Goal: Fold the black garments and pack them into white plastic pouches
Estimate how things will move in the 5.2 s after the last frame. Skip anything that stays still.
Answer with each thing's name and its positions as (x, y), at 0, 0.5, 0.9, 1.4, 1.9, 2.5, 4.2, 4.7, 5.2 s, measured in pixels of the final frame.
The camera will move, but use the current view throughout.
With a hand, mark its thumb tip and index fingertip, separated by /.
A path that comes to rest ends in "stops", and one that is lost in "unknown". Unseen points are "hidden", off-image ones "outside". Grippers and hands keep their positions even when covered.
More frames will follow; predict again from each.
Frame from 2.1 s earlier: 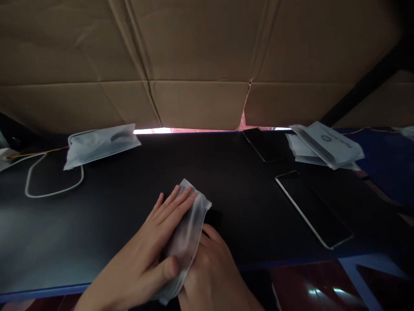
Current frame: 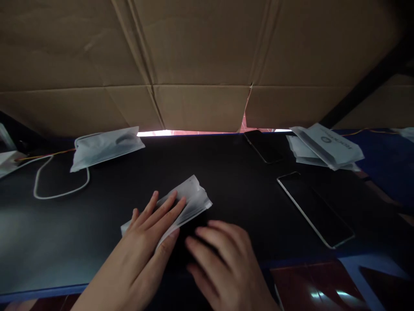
translucent white zip pouch with barcode: (168, 216) (191, 223) (186, 218) (189, 230) (191, 252) (196, 241) (98, 221) (142, 210) (177, 201)
black garment: (186, 240) (208, 238) (205, 237) (194, 232) hidden hidden (106, 218) hidden hidden
left hand: (170, 235)/(186, 202) (199, 257)/(201, 207) (184, 245)/(201, 199) (206, 288)/(206, 211) (234, 203)/(226, 210) (228, 185)/(224, 196) (224, 233)/(223, 195) unknown
right hand: (196, 261)/(186, 237) (199, 217)/(212, 204) (205, 239)/(208, 197) (227, 229)/(223, 197) (217, 230)/(241, 184) (231, 197)/(225, 211) (233, 221)/(227, 197) stops

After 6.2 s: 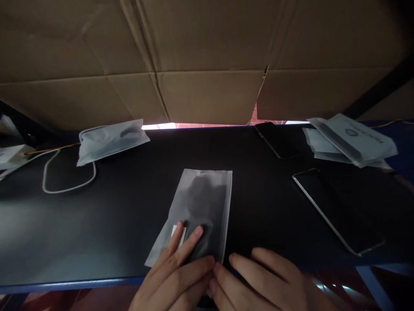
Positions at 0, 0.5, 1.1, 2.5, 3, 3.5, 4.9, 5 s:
translucent white zip pouch with barcode: (191, 228) (195, 245) (200, 236) (108, 211) stops
black garment: hidden (201, 231) (204, 231) (222, 215) (208, 222) (206, 236) (207, 220) (210, 223)

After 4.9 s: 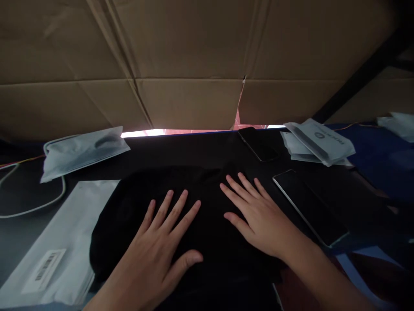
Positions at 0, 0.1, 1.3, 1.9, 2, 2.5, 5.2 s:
translucent white zip pouch with barcode: (65, 240) (65, 240) (65, 240) (65, 240) (65, 240) (65, 240) (167, 234)
black garment: (191, 232) (194, 234) (194, 230) (187, 225) (182, 222) (209, 228) (225, 210)
left hand: (201, 255)/(200, 205) (190, 231)/(193, 192) (171, 227)/(194, 198) (165, 231)/(161, 190) unknown
right hand: (226, 214)/(220, 187) (232, 197)/(224, 178) (261, 214)/(257, 204) (232, 228)/(224, 197) (237, 225)/(233, 192) (248, 224)/(242, 196) (201, 255)/(195, 268)

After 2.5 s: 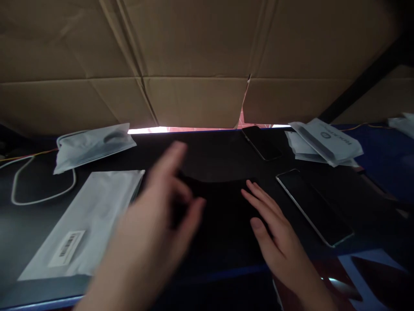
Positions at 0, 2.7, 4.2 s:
translucent white zip pouch with barcode: (89, 223) (169, 226) (168, 225)
black garment: (210, 220) (227, 205) (219, 216)
left hand: (207, 209)/(203, 157) (157, 214)/(157, 220) (183, 223)/(183, 237)
right hand: (249, 219)/(243, 192) (202, 247)/(196, 259) (210, 236)/(196, 227)

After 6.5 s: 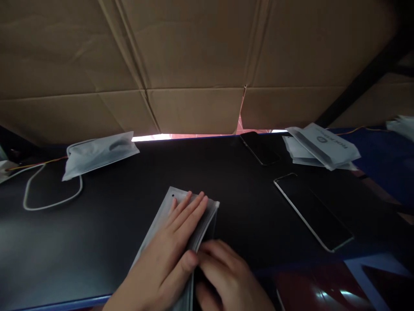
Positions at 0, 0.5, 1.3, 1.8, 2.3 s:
translucent white zip pouch with barcode: (176, 242) (176, 245) (181, 249) (185, 258) (188, 257)
left hand: (197, 259)/(205, 205) (209, 243)/(208, 200) (203, 230)/(212, 199) (208, 192)/(211, 190) (217, 190)/(216, 202)
right hand: (200, 274)/(187, 256) (210, 274)/(187, 254) (206, 289)/outside (227, 230)/(224, 218) (221, 196)/(224, 212)

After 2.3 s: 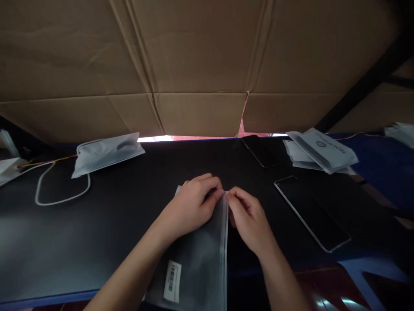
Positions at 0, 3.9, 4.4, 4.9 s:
translucent white zip pouch with barcode: (193, 251) hidden (190, 242) (193, 237)
black garment: (199, 251) hidden (197, 236) (202, 239)

